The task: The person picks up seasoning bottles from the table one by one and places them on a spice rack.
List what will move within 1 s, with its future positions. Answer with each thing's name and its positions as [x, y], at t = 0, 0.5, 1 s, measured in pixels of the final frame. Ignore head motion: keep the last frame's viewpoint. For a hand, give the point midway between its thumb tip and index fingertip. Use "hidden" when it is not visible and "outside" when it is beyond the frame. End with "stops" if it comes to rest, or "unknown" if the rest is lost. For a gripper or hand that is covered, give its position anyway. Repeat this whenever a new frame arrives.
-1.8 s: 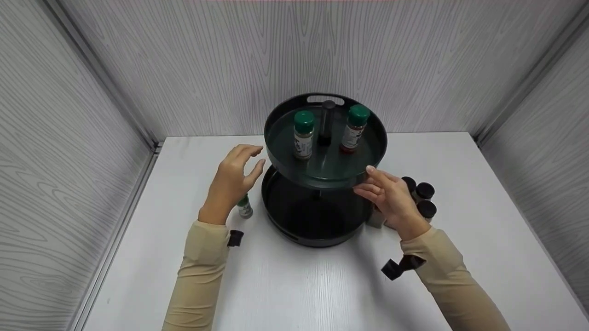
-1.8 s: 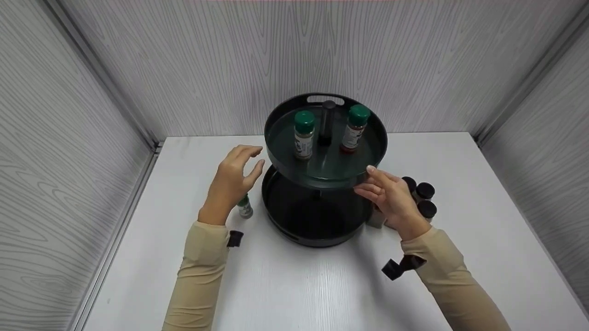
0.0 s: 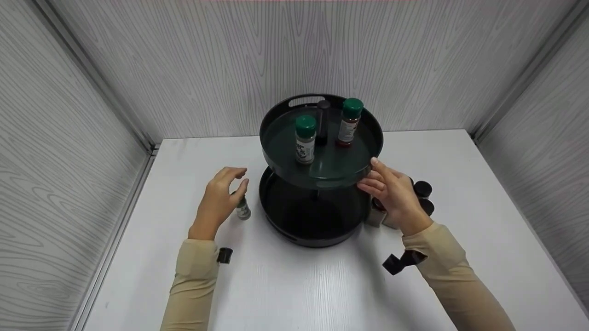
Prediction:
right hand: [367, 158] [354, 165] [346, 170]

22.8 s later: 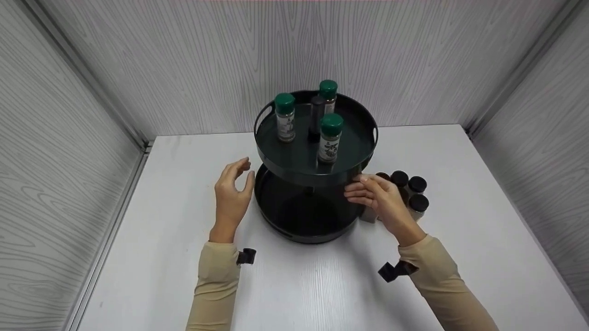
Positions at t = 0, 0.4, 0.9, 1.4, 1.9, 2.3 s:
left hand: [247, 161] [252, 178] [257, 195] [263, 209] [267, 213] [267, 214]
right hand: [353, 176] [353, 183] [356, 193] [360, 200] [364, 201] [373, 201]

